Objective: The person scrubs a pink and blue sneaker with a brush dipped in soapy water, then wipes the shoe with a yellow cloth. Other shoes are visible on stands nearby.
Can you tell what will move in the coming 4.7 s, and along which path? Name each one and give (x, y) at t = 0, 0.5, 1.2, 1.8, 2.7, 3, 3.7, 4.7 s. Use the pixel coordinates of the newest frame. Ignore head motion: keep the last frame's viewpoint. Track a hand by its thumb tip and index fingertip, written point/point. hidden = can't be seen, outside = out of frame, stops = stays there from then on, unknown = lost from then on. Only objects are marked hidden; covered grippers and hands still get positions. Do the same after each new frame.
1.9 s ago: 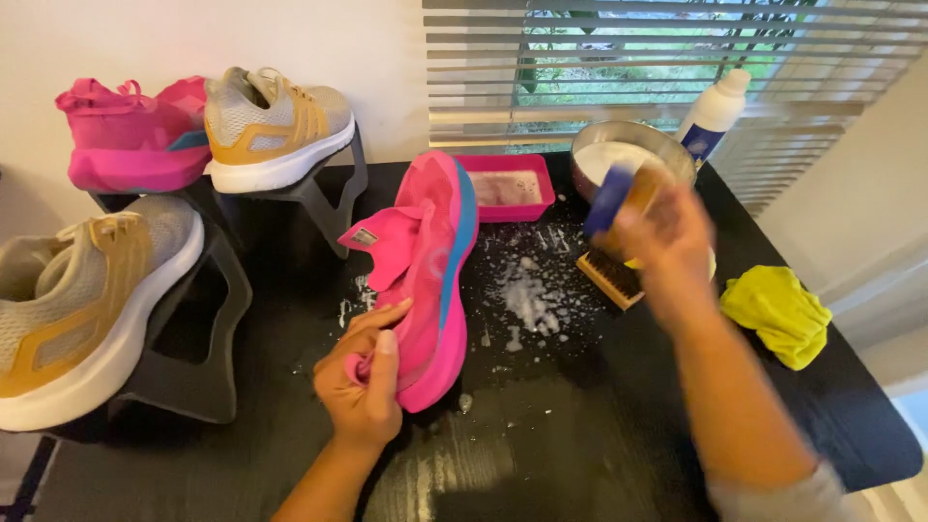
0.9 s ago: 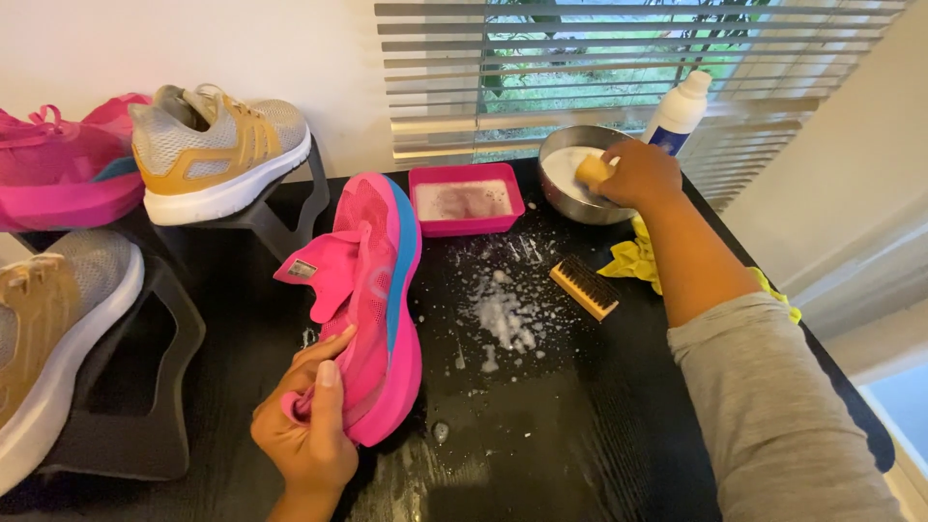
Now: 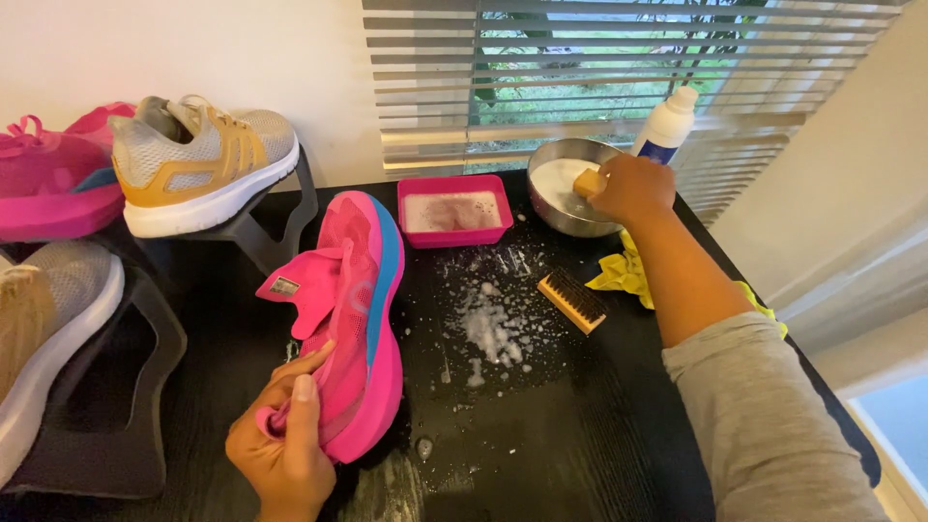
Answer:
wooden brush with blue bristles: (593, 187) (588, 190) (587, 184) (595, 176) (590, 175) (597, 172) (587, 164) (592, 157)
left hand: (305, 379)/(336, 382) (311, 379)/(337, 379) (312, 381)/(327, 426) (314, 381)/(308, 446) (311, 380)/(309, 439) (312, 380)/(316, 437) (314, 380)/(308, 443) (318, 382)/(309, 444)
right hand: (596, 196)/(602, 182) (581, 201)/(596, 175) (578, 186)/(595, 168) (592, 183)/(604, 155) (598, 183)/(598, 157) (595, 185)/(598, 154) (582, 176)/(593, 145) (587, 169)/(597, 135)

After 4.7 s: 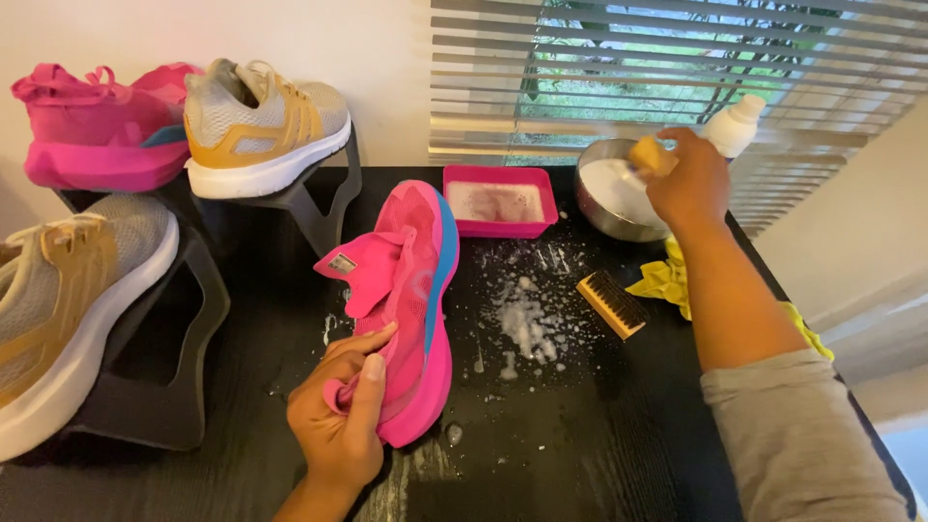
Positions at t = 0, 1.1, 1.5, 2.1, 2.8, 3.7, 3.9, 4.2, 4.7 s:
wooden brush with blue bristles: (651, 160) (471, 197) (483, 192) (508, 179) (505, 176) (506, 176) (514, 164) (521, 167) (532, 156)
left hand: (373, 358)/(360, 417) (374, 353)/(365, 407) (373, 353)/(361, 409) (373, 353)/(366, 411) (376, 352)/(367, 406) (369, 352)/(360, 407) (356, 349)/(350, 402) (357, 347)/(340, 400) (362, 348)/(351, 400)
right hand: (644, 172)/(660, 137) (475, 205)/(471, 189) (495, 201)/(483, 180) (510, 202)/(515, 161) (512, 183)/(503, 151) (513, 174)/(519, 136) (522, 169)/(536, 141) (526, 168)/(540, 137) (538, 168)/(551, 134)

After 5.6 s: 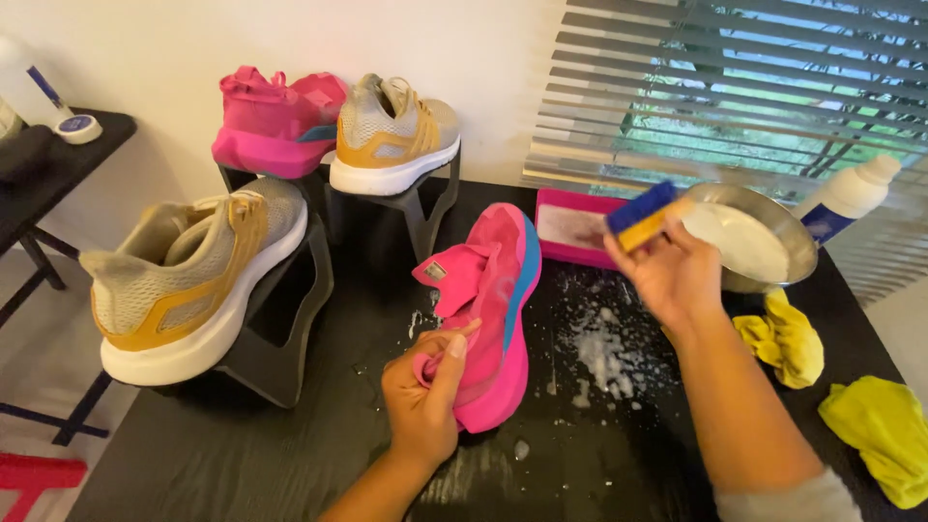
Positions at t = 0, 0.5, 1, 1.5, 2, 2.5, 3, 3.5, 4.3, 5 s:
pink and blue sneaker: (492, 315) (480, 318) (484, 329) (501, 332) (503, 331) (519, 340) (506, 331) (489, 324) (494, 328) (480, 327)
wooden brush with blue bristles: (645, 216) (516, 452) (532, 408) (534, 437) (552, 406) (579, 366) (544, 401) (521, 449) (542, 415) (548, 430)
left hand: (459, 343)/(434, 391) (454, 345)/(430, 397) (473, 358)/(439, 406) (467, 356)/(435, 403) (464, 359)/(449, 396) (475, 371)/(465, 405) (473, 363)/(439, 404) (468, 359)/(435, 401) (466, 359)/(431, 401) (460, 353)/(426, 400)
right hand: (663, 218)/(643, 203) (512, 488)/(495, 423) (523, 426)/(513, 386) (517, 459)/(509, 421) (531, 425)/(533, 389) (561, 376)/(558, 346) (535, 417)/(525, 382) (499, 462)/(497, 427) (529, 429)/(521, 397) (534, 444)/(537, 413)

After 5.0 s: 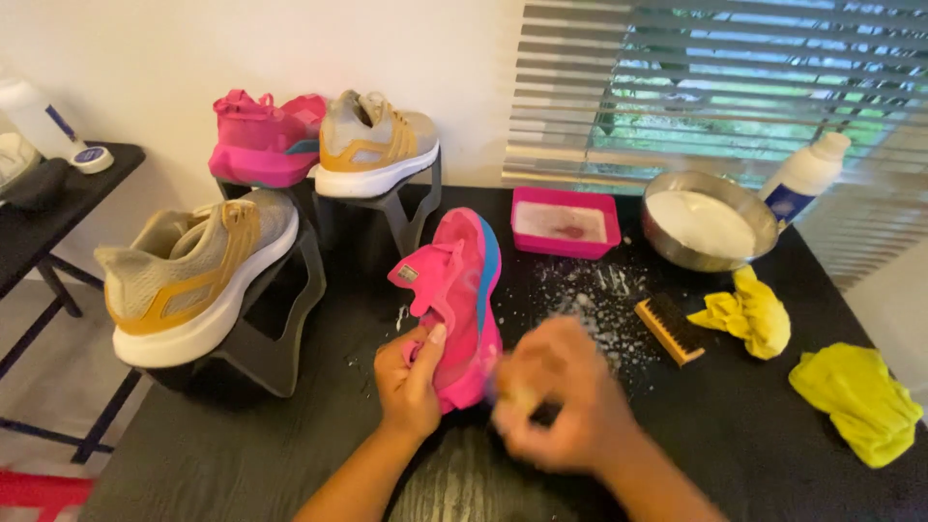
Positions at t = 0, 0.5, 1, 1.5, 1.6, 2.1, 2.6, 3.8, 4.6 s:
pink and blue sneaker: (457, 307) (477, 316) (490, 322) (479, 319) (480, 318) (480, 313) (462, 310) (496, 326) (473, 313)
wooden brush with blue bristles: (515, 390) (523, 374) (531, 365) (535, 354) (542, 350) (501, 411) (528, 382) (535, 375) (530, 398)
left hand: (439, 331)/(410, 375) (441, 340)/(407, 376) (457, 347)/(422, 386) (451, 348)/(435, 386) (449, 346)/(436, 385) (459, 342)/(431, 382) (443, 328)/(421, 372) (464, 350)/(431, 385) (447, 333)/(420, 378)
right hand: (503, 404)/(504, 375) (515, 387)/(512, 366) (524, 374)/(508, 353) (521, 361)/(516, 338) (528, 358)/(523, 333) (486, 429)/(480, 394) (508, 386)/(514, 361) (519, 382)/(518, 371) (517, 396)/(517, 380)

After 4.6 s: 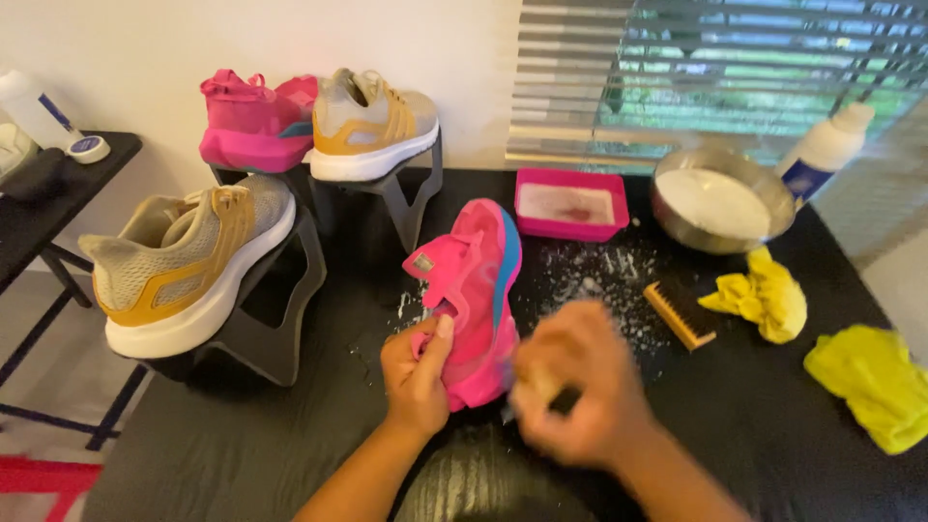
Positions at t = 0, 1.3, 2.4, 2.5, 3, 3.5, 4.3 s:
pink and blue sneaker: (473, 302) (472, 303) (480, 307) (483, 309) (501, 323) (486, 313) (460, 304)
wooden brush with blue bristles: (532, 389) (499, 425) (545, 355) (554, 366) (541, 355) (540, 388) (516, 380)
left hand: (446, 322)/(419, 368) (438, 326)/(411, 372) (431, 322)/(412, 369) (432, 320)/(410, 367) (467, 345)/(433, 382) (443, 331)/(414, 375) (444, 325)/(423, 371)
right hand: (518, 387)/(518, 370) (484, 437)/(481, 409) (528, 362)/(527, 337) (540, 372)/(534, 347) (528, 370)/(515, 348) (529, 399)/(516, 376) (500, 392)/(494, 367)

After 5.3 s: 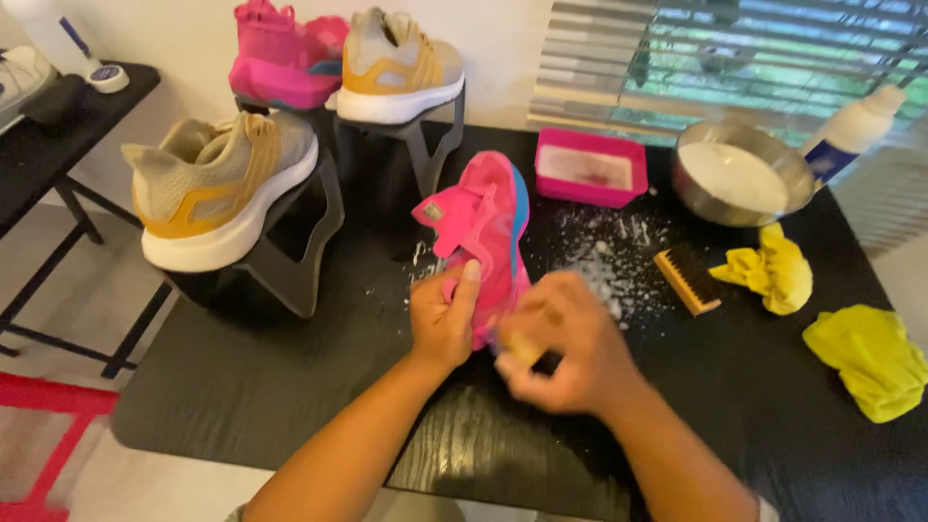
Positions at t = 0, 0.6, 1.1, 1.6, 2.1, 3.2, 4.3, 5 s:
wooden brush with blue bristles: (516, 345) (512, 355) (558, 301) (532, 349) (536, 326) (569, 303) (545, 330) (543, 331)
left hand: (467, 267)/(463, 313) (468, 266)/(463, 314) (469, 266)/(444, 311) (472, 266)/(445, 310) (470, 267)/(445, 311) (455, 258)/(434, 303) (457, 263)/(453, 312) (461, 260)/(440, 306)
right hand: (499, 360)/(501, 332) (489, 374)/(492, 343) (537, 305)/(541, 281) (520, 358)/(511, 332) (523, 338)/(516, 308) (549, 304)/(552, 285) (524, 347)/(527, 320) (531, 336)/(525, 314)

